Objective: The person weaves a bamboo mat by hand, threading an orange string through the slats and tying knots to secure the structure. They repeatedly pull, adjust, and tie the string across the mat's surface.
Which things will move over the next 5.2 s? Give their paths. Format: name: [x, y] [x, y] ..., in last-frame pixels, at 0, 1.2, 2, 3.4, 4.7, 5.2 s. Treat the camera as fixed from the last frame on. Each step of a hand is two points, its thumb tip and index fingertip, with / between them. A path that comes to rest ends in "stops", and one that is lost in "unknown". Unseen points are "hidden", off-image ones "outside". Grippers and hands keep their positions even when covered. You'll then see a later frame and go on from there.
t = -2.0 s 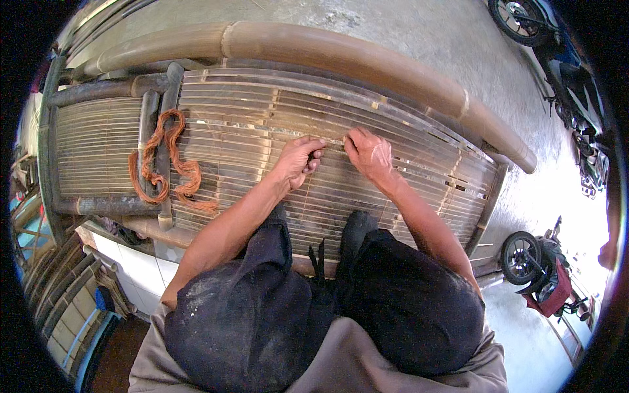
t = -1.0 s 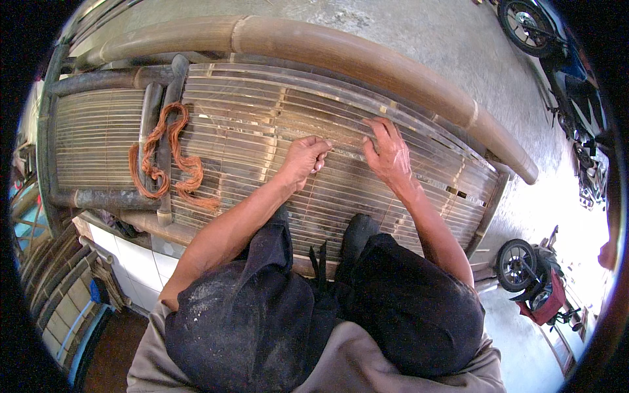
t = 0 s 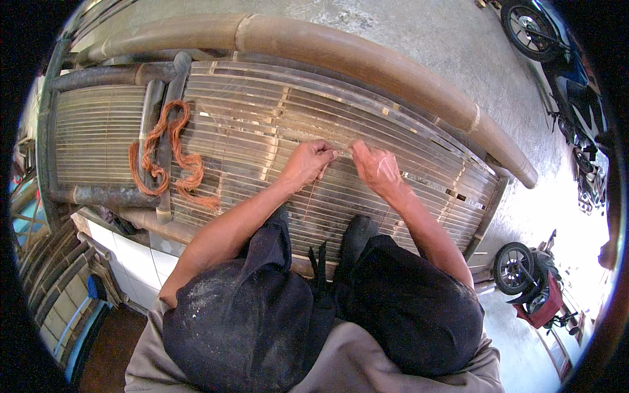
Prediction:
right hand: [351, 153]/[358, 151] [341, 160]/[347, 157] [332, 153]/[339, 152] stops

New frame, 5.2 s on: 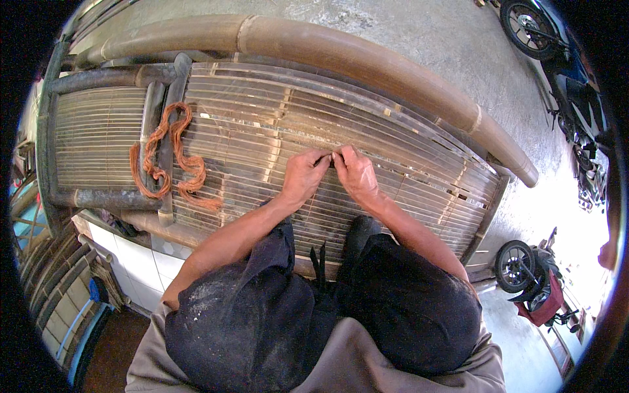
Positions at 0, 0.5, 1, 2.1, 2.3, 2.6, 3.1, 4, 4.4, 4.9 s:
right hand: [336, 157]/[341, 154] [335, 158]/[340, 154] [335, 156]/[341, 153] [334, 157]/[334, 156] [334, 157]/[335, 157] [334, 157]/[339, 157] [334, 157]/[335, 151] [327, 157]/[338, 155] [328, 158]/[333, 163] [331, 165]/[335, 171]

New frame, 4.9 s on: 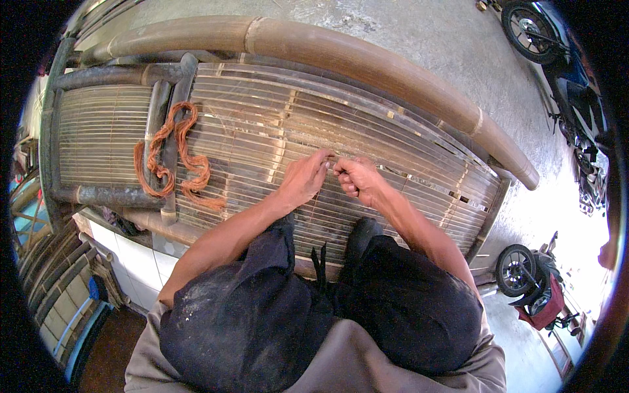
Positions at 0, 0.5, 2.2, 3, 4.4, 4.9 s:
bundle of orange string: [180, 140] [180, 140] [168, 154] [227, 145] stops
thin orange binding string: [331, 165] [326, 190] hidden hidden [303, 211] [303, 211]
left hand: [327, 166]/[329, 159] [325, 195]/[325, 202] [187, 138]/[178, 135] [254, 156]/[256, 146] [266, 157]/[273, 160] [259, 157]/[267, 166]
right hand: [334, 167]/[338, 172] [330, 171]/[327, 179] unknown

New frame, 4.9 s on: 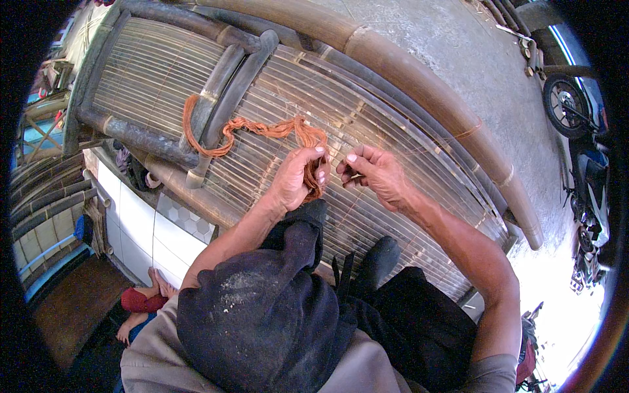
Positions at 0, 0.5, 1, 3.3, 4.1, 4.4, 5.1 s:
bundle of orange string: [299, 128] [299, 126] [299, 127] [313, 124] [338, 115] [324, 135] [362, 168]
single strand of orange string: hidden hidden hidden hidden [392, 140] [442, 132] [390, 191]
left hand: [320, 150]/[325, 160] [320, 145]/[323, 152] [322, 151]/[324, 152] [341, 193]/[327, 185] [312, 176]/[311, 160] [242, 170]/[240, 159] [365, 156]/[388, 138]
right hand: [348, 157]/[344, 162] [349, 157]/[344, 162] [345, 163]/[341, 166] [362, 142]/[358, 151] [394, 137]/[392, 144] [456, 127]/[452, 131] [402, 208]/[400, 202]

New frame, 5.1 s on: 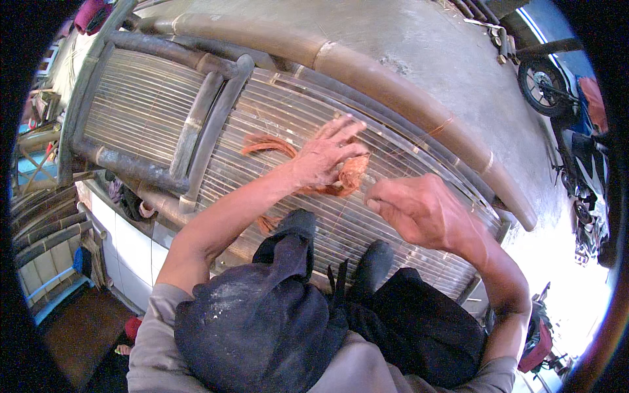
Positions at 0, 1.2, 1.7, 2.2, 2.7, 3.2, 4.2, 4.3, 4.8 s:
bundle of orange string: [344, 177] [316, 163] [348, 167] [290, 149] [221, 133] [248, 139] [246, 98] [260, 105] [271, 111]
single strand of orange string: [368, 193] [385, 194] [349, 200] [332, 206] [398, 181] [418, 169] [425, 175] [421, 170] [408, 152]
left hand: [345, 165]/[365, 145] [345, 190]/[336, 187] [347, 148]/[360, 153] [262, 120]/[271, 121] [164, 113]/[170, 114] [192, 107]/[200, 113] [297, 122]/[297, 105] [321, 122]/[319, 112] [318, 126]/[313, 124]
right hand: [382, 207]/[379, 201] [398, 198]/[403, 200] [344, 261]/[346, 253] [334, 273]/[346, 262] [563, 212]/[551, 224] [550, 181]/[547, 198] [510, 168]/[507, 183] [509, 165]/[507, 182] [535, 162]/[532, 178]

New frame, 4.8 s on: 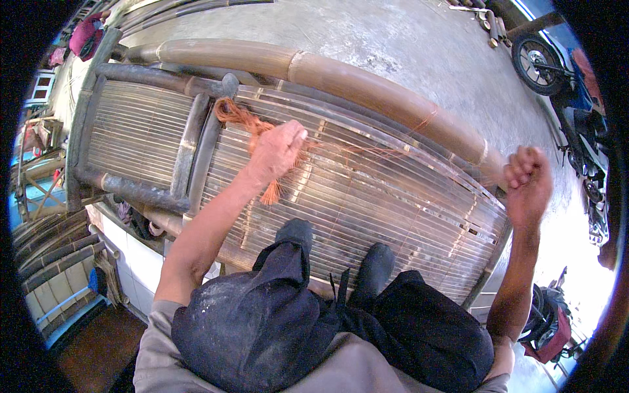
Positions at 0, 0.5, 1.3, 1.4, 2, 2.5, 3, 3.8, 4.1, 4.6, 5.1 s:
bundle of orange string: [254, 128] [276, 136] [254, 158] [258, 162] [186, 171] [186, 162] stops
single strand of orange string: [393, 152] [405, 162] [421, 165] [430, 169] [433, 177] [440, 196] [395, 142] [406, 155] [334, 183] [317, 177] [314, 174]
left hand: [302, 136]/[298, 135] [269, 118]/[273, 112] [221, 142]/[229, 139] [201, 146]/[208, 142] [139, 156]/[138, 156] [298, 128]/[299, 98] [350, 150]/[349, 163] [150, 176]/[148, 184] [149, 213]/[142, 213] [307, 179]/[311, 181] [292, 181]/[295, 185]
right hand: [530, 146]/[528, 165] [555, 153]/[553, 169] [565, 156]/[562, 166] [577, 167]/[574, 173] [570, 210]/[569, 202] [442, 158]/[449, 160] [441, 139]/[444, 153] [457, 156]/[456, 172] [373, 193]/[381, 200] [321, 175]/[330, 188] [333, 168]/[341, 179]

